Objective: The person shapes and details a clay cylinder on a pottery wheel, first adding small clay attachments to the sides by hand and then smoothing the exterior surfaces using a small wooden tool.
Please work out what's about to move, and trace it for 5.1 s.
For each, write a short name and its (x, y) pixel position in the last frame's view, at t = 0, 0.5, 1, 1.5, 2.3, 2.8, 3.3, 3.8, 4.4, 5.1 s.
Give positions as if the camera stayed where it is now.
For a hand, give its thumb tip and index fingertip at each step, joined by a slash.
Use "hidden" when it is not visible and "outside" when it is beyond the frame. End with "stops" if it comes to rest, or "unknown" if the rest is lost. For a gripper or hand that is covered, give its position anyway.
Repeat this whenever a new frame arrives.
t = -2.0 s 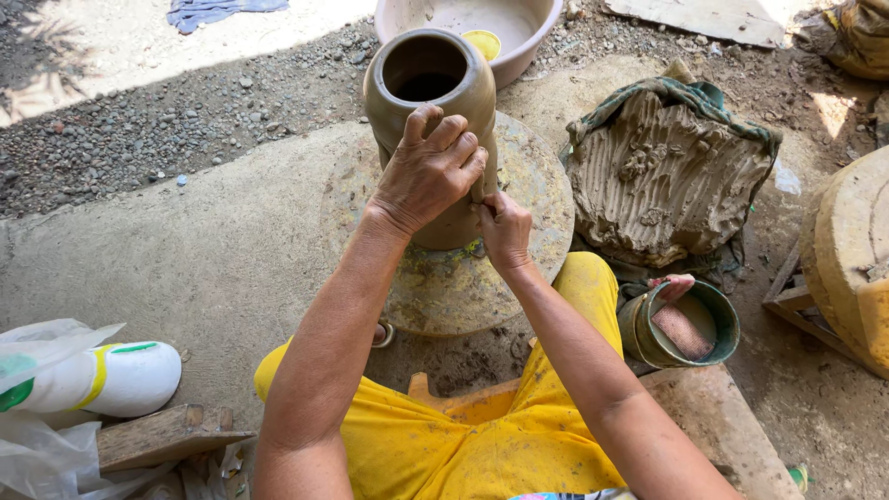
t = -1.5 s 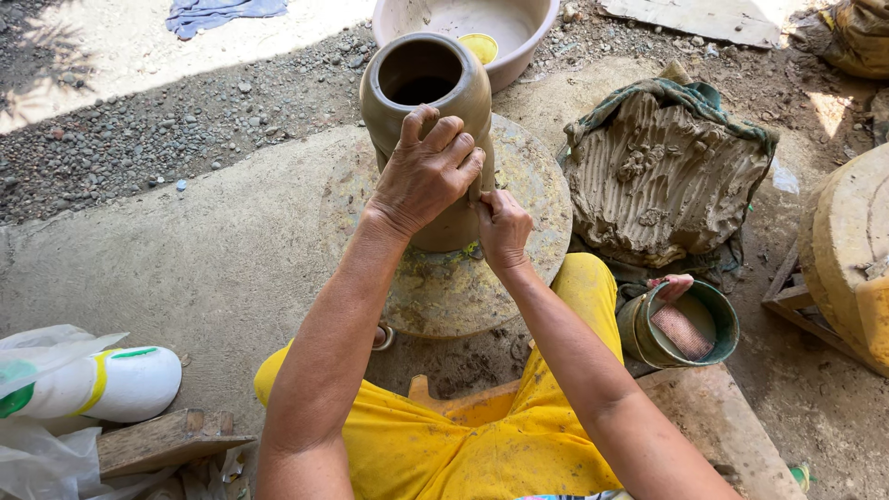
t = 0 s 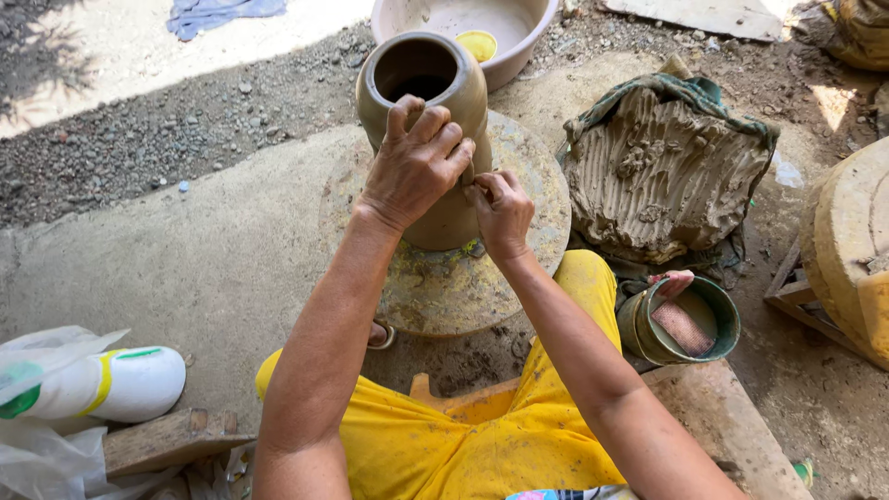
tall clay cylinder vase: (425, 131) (425, 131) (425, 131) (425, 131) (425, 131) (425, 131) (406, 136) (414, 133) (405, 127) (405, 127)
round clay-spattered pottery wheel: (444, 225) (444, 225) (444, 225) (444, 225) (444, 225) (444, 225) (433, 213) stops
small clay strip attachment: (468, 178) (474, 172) (475, 169) (480, 179) (461, 180) (477, 181) (453, 183) (475, 170) (463, 168) (452, 166)
short clay coil piece: hidden hidden hidden (456, 183) (416, 297) hidden hidden hidden hidden hidden
left hand: (460, 155)/(465, 144) (464, 155)/(468, 144) (464, 157)/(468, 146) (438, 204)/(448, 190) (405, 304)/(398, 291) (424, 288)/(402, 255) (356, 279)/(319, 287) (379, 291)/(340, 308) (362, 286)/(326, 298) (351, 300)/(325, 310)
right hand: (469, 186)/(477, 181) (467, 180)/(476, 167) (468, 167)/(475, 161) (466, 180)/(471, 170) (460, 162)/(463, 164) (584, 254)/(577, 247) (489, 249)/(492, 206) (469, 231)/(482, 185) (475, 185)/(478, 137) (670, 290)/(669, 289)

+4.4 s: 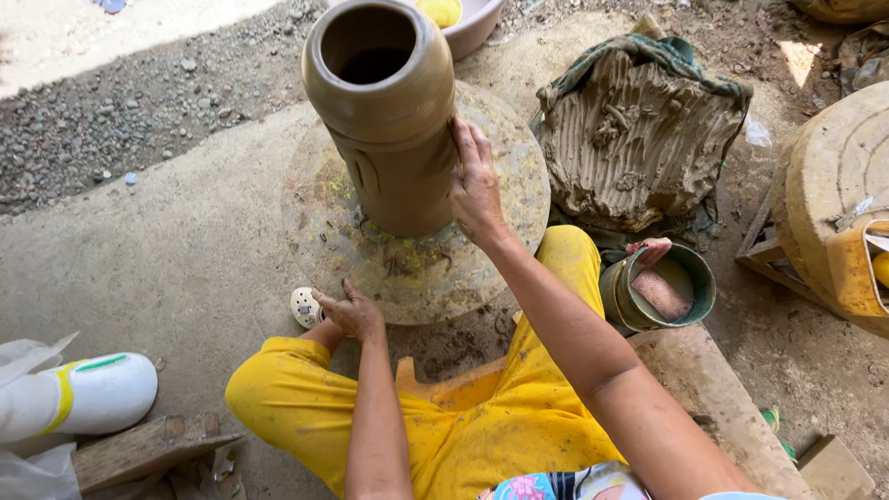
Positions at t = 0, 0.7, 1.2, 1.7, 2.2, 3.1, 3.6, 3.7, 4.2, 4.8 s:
small clay strip attachment: (443, 150) (431, 147) (431, 147) (455, 133) (449, 126) stops
left hand: (346, 279)/(309, 294) (335, 293)/(308, 305) (343, 295)/(315, 305) (332, 281)/(304, 291) (331, 282)/(299, 296) (337, 282)/(303, 301) stops
right hand: (459, 170)/(459, 118) (655, 263)/(653, 262) (657, 258)/(659, 256) (472, 156)/(465, 104) (461, 142)/(456, 124) (437, 116)/(440, 103) (447, 143)/(450, 135) (446, 135)/(449, 127) (450, 146)/(451, 132) (444, 162)/(464, 142)

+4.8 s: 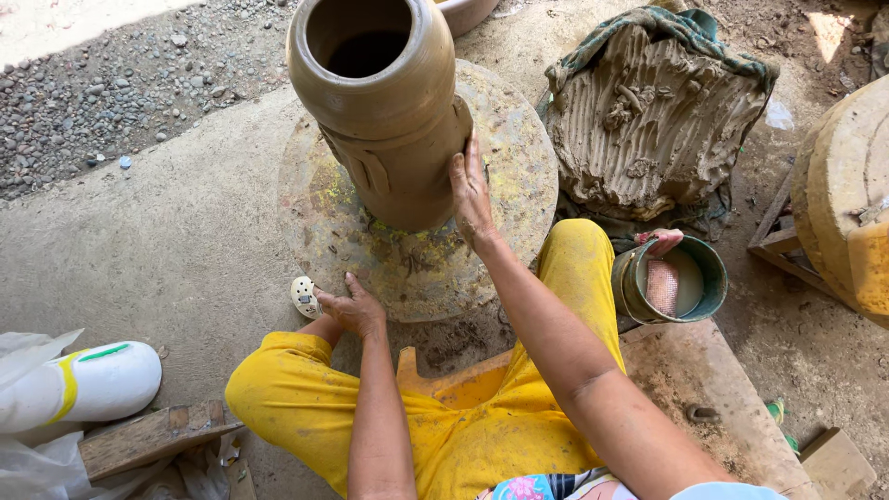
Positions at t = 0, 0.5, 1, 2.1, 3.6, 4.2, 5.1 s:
small clay strip attachment: (463, 117) (463, 117) (463, 117) (453, 141) (444, 152) (450, 139) (461, 115)
left hand: (347, 275)/(311, 289) (348, 274)/(311, 289) (346, 273)/(309, 289) (319, 268)/(298, 276) (323, 266)/(304, 276) (340, 284)/(322, 296) (321, 275)/(322, 282)
right hand: (456, 155)/(476, 131) (452, 140)/(465, 93) (463, 150)/(458, 127) (487, 167)/(479, 150) (423, 209)/(462, 163) (418, 172)/(451, 126) (466, 153)/(470, 148)

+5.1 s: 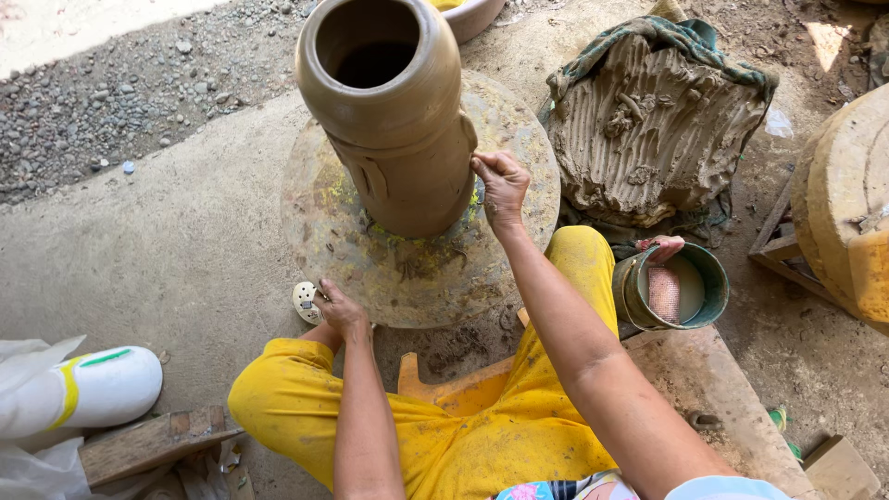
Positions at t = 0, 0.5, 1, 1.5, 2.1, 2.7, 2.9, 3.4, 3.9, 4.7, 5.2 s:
left hand: (323, 281)/(324, 288) (336, 290)/(326, 300) (340, 292)/(330, 302) (342, 292)/(329, 305) (341, 292)/(329, 303) (340, 291)/(328, 301) (338, 289)/(323, 299) (337, 290)/(326, 300) (338, 288)/(322, 302) (341, 290)/(331, 300) (340, 290)/(330, 298)
right hand: (469, 160)/(473, 155) (455, 155)/(482, 126) (464, 156)/(475, 138) (450, 146)/(463, 101) (448, 152)/(456, 102) (472, 135)/(474, 116) (460, 117)/(461, 99) (467, 141)/(471, 128) (470, 138)/(471, 135) (471, 160)/(475, 138) (488, 106)/(472, 121)

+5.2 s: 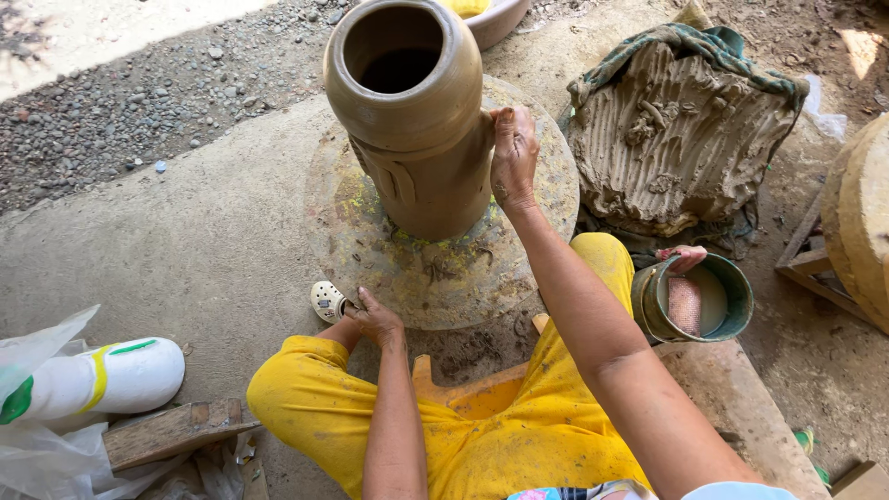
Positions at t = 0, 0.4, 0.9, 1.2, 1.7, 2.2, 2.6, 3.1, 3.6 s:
right hand: (507, 108)/(491, 123) (510, 139)/(493, 152) (514, 109)/(492, 120) (506, 140)/(493, 140) (475, 167)/(498, 143) (489, 145)/(494, 138) (484, 143)/(491, 106) (486, 158)/(488, 140) (456, 164)/(488, 114)

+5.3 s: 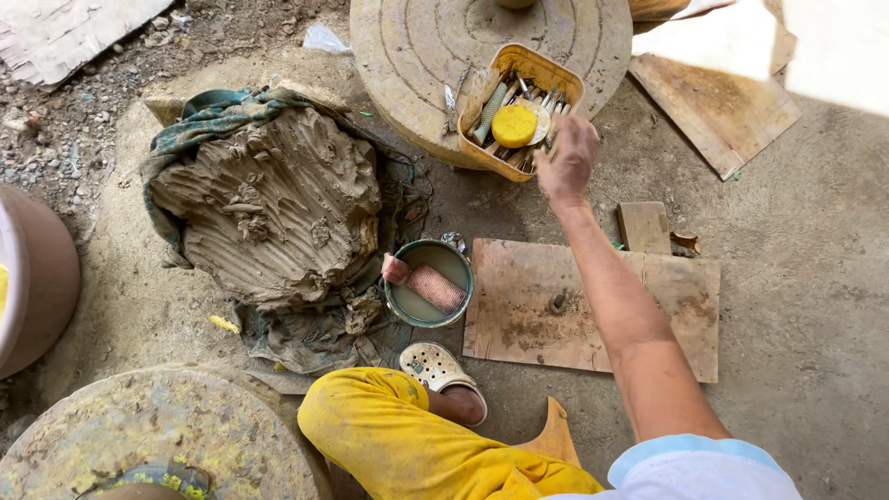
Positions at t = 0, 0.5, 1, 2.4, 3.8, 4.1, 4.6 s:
right hand: (536, 155)/(552, 120) (482, 96)/(480, 85) (497, 116)/(486, 102) unknown

